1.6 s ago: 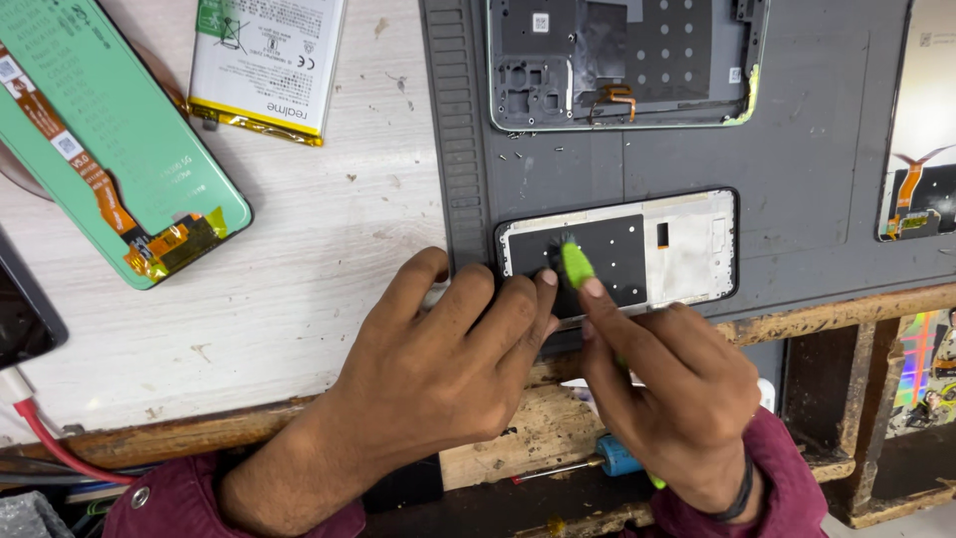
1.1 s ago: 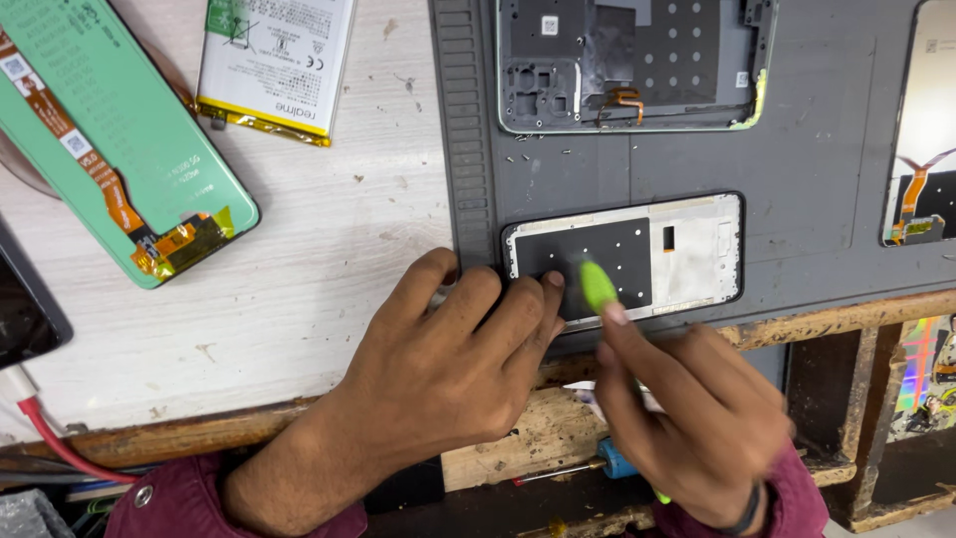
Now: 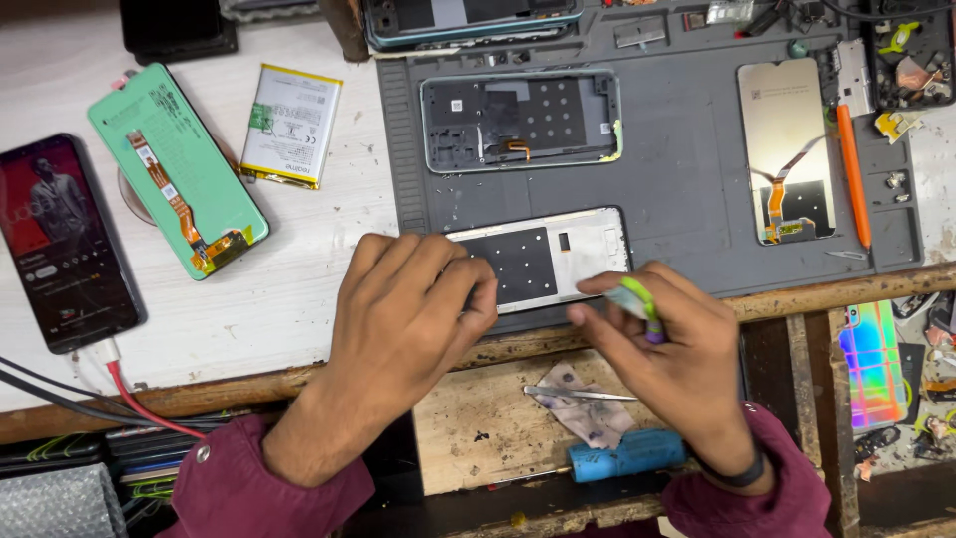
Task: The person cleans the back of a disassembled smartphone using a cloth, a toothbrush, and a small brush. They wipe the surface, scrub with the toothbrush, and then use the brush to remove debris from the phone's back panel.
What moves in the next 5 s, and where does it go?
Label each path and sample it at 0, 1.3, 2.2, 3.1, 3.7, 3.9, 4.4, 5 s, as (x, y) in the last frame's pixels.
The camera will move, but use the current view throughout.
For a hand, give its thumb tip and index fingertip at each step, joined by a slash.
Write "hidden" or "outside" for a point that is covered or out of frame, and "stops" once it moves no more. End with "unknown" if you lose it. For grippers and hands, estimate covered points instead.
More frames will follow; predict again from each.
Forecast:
green toothbrush: (645, 311) (661, 374) (560, 382) (572, 371) (635, 369) (612, 371) (561, 372) (557, 354)
thin black strip: hidden (569, 366) (527, 363) (528, 359) (560, 372) (539, 353) hidden hidden
left hand: (487, 289)/(477, 279) (546, 379)/(545, 364) (521, 376)/(505, 355) (515, 372)/(500, 350) (550, 389)/(544, 371) (522, 365)/(516, 351) (521, 363)/(511, 348) (518, 359)/(509, 347)
right hand: (576, 313)/(587, 280) (586, 363)/(598, 347) (553, 395)/(541, 363) (577, 376)/(561, 348) (576, 374)/(580, 359) (607, 368)/(571, 342) (571, 371)/(540, 381) (566, 364)/(537, 377)

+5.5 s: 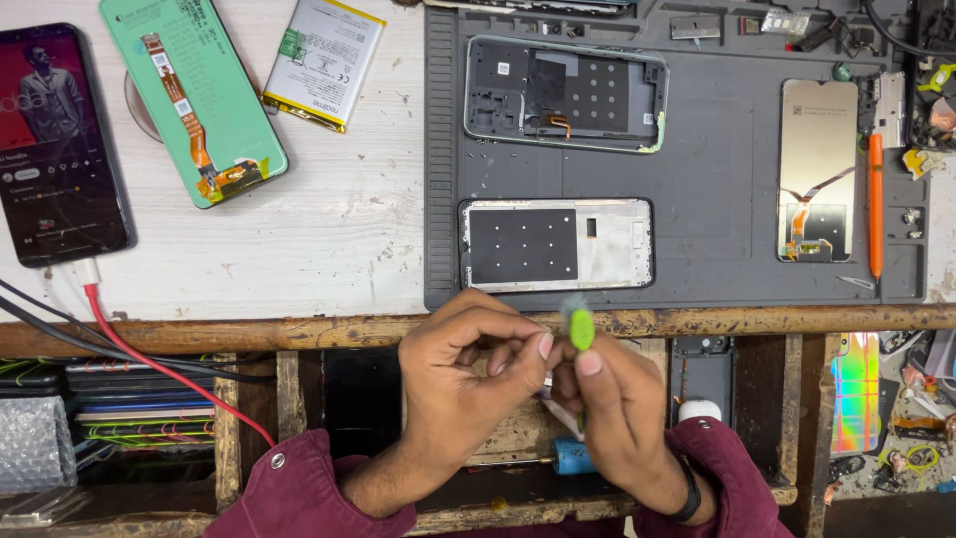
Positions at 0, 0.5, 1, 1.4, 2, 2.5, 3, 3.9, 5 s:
green toothbrush: (583, 350) (579, 348) (572, 350) (612, 349) (586, 353) (577, 354) (575, 355) (616, 350) (575, 349)
thin black strip: hidden hidden hidden (548, 324) hidden hidden hidden (567, 336) hidden
left hand: (544, 348)/(536, 335) (542, 348)/(537, 334) (537, 345)/(532, 336) (537, 344)/(531, 328) (545, 354)/(544, 338) (553, 355)/(560, 335) (551, 353)/(560, 336) (544, 348)/(543, 327) (554, 350)/(564, 339)
right hand: (592, 360)/(557, 369) (587, 360)/(553, 375) (586, 359)/(546, 370) (620, 349)/(574, 337) (591, 365)/(557, 343) (586, 367)/(551, 357) (585, 368)/(550, 355) (635, 362)/(575, 352) (597, 360)/(554, 367)

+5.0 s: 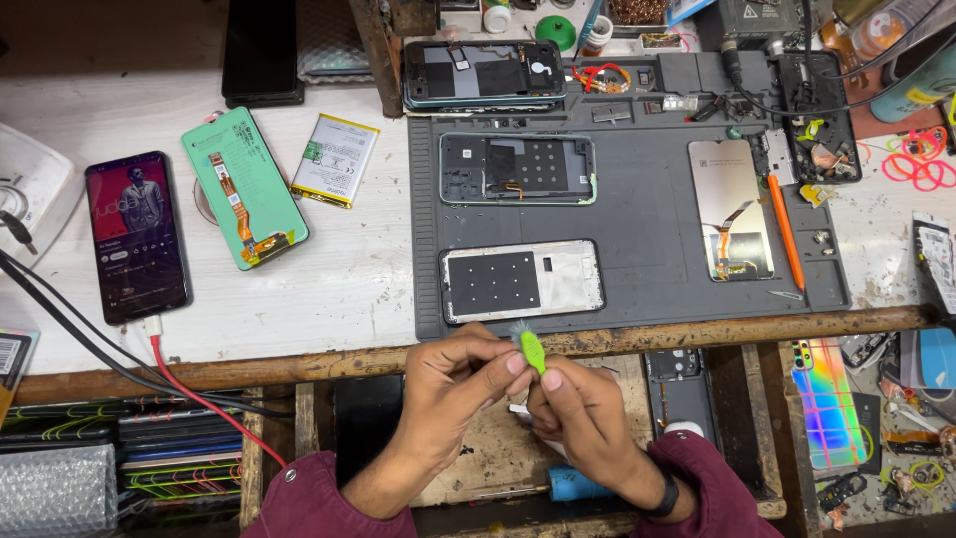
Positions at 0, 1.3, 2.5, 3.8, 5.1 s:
green toothbrush: (539, 368) (594, 364) (545, 368) (589, 366) (639, 383)
thin black strip: hidden (536, 354) hidden (512, 322) (624, 318)
left hand: (516, 361)/(524, 353) (511, 361)/(518, 358) (516, 366)/(512, 347) (500, 334)/(493, 310) (581, 351)/(561, 313)
right hand: (556, 373)/(526, 387) (568, 365)/(560, 348) (563, 370)/(525, 390) (551, 361)/(550, 342) (657, 392)/(585, 349)

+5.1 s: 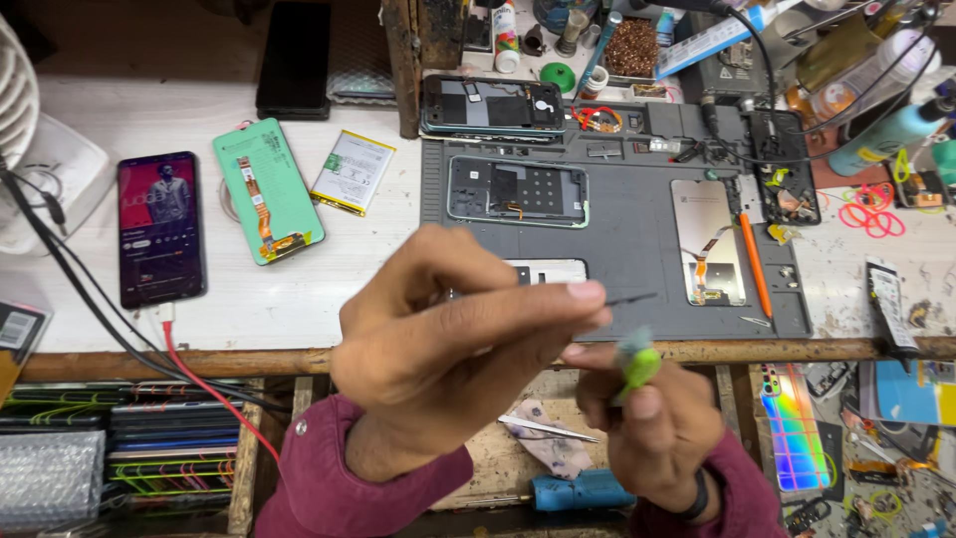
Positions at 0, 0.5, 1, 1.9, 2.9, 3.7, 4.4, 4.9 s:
green toothbrush: (633, 381) (670, 386) (658, 390) (685, 393) (681, 336) (531, 469) stops
thin black strip: (627, 299) (643, 329) (639, 338) (633, 346) (598, 314) (451, 243) (464, 243) (464, 243)
left hand: (589, 332)/(579, 288) (610, 354)/(616, 316) (620, 370)/(618, 327) (622, 377)/(609, 325) (579, 321)/(566, 288) (439, 248)/(438, 237) (445, 249)/(437, 244) (445, 252)/(444, 230)
right hand: (649, 390)/(584, 354) (700, 388)/(624, 359) (684, 393)/(615, 378) (730, 396)/(637, 363) (682, 337)/(618, 328) (511, 427)/(503, 406) (533, 415)/(525, 392) (616, 355)/(634, 349)

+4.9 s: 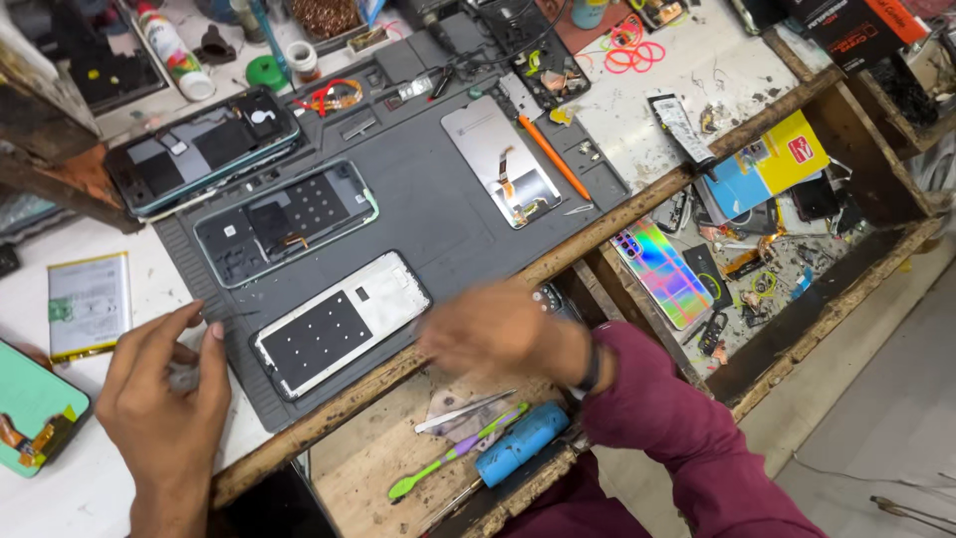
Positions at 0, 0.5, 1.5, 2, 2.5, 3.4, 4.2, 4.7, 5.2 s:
black and yellow glue tube: (681, 130) (599, 145) (334, 395) (349, 395) (349, 396) (323, 395) (316, 412) (301, 442) (306, 430)
left hand: (214, 328)/(195, 306) (212, 341)/(180, 318) (364, 434)/(327, 386) (367, 435)/(330, 391) (369, 435)/(334, 393) (353, 426)/(320, 384) (369, 434)/(342, 392) (376, 441)/(340, 402) (374, 440)/(335, 400)
right hand: (439, 349)/(453, 334) (614, 170)/(620, 160) (402, 321)/(404, 348) (419, 326)/(417, 358) (414, 352)/(417, 360) (441, 291)/(391, 324) (387, 336)/(376, 318) (383, 342)/(359, 309) (384, 372)/(372, 327)

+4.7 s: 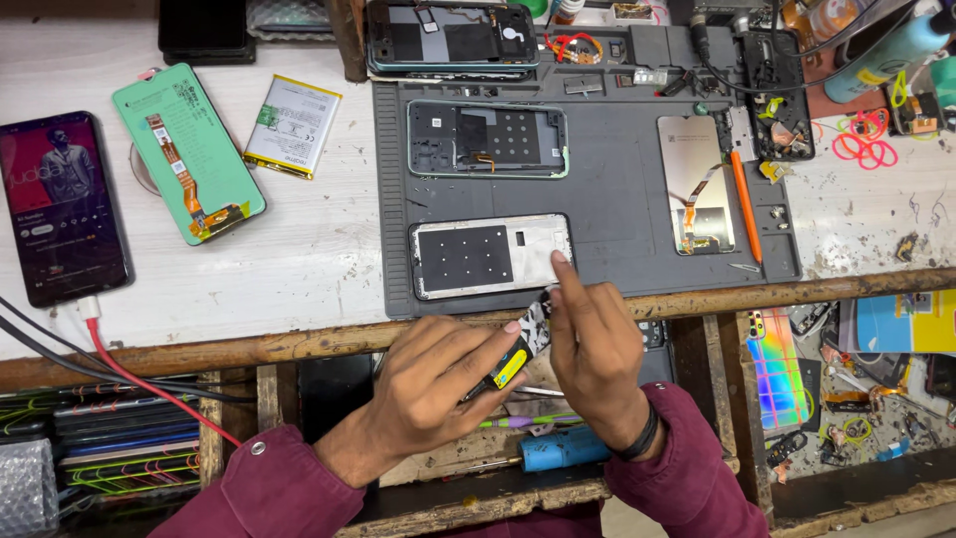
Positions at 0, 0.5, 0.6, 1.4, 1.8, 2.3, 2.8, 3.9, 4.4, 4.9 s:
black and yellow glue tube: (520, 344) (510, 335) (511, 334) (503, 340) (508, 359) (518, 359) (543, 350) (513, 369) (531, 348) (550, 328)
left hand: (514, 376)/(512, 326) (509, 374)/(506, 322) (510, 374)/(505, 322) (513, 368)/(503, 314) (514, 393)/(511, 326) (515, 404)/(520, 335) (491, 377)/(478, 363) (463, 358)/(447, 355) (462, 370)/(451, 368) (464, 372)/(448, 375)
right hand: (555, 291)/(558, 251) (537, 318)/(539, 273) (539, 313)/(533, 285) (530, 310)/(533, 284) (539, 334)/(507, 331) (535, 354)/(501, 359) (566, 346)/(523, 361) (507, 371)/(504, 337) (545, 345)/(512, 374) (573, 316)/(521, 354)

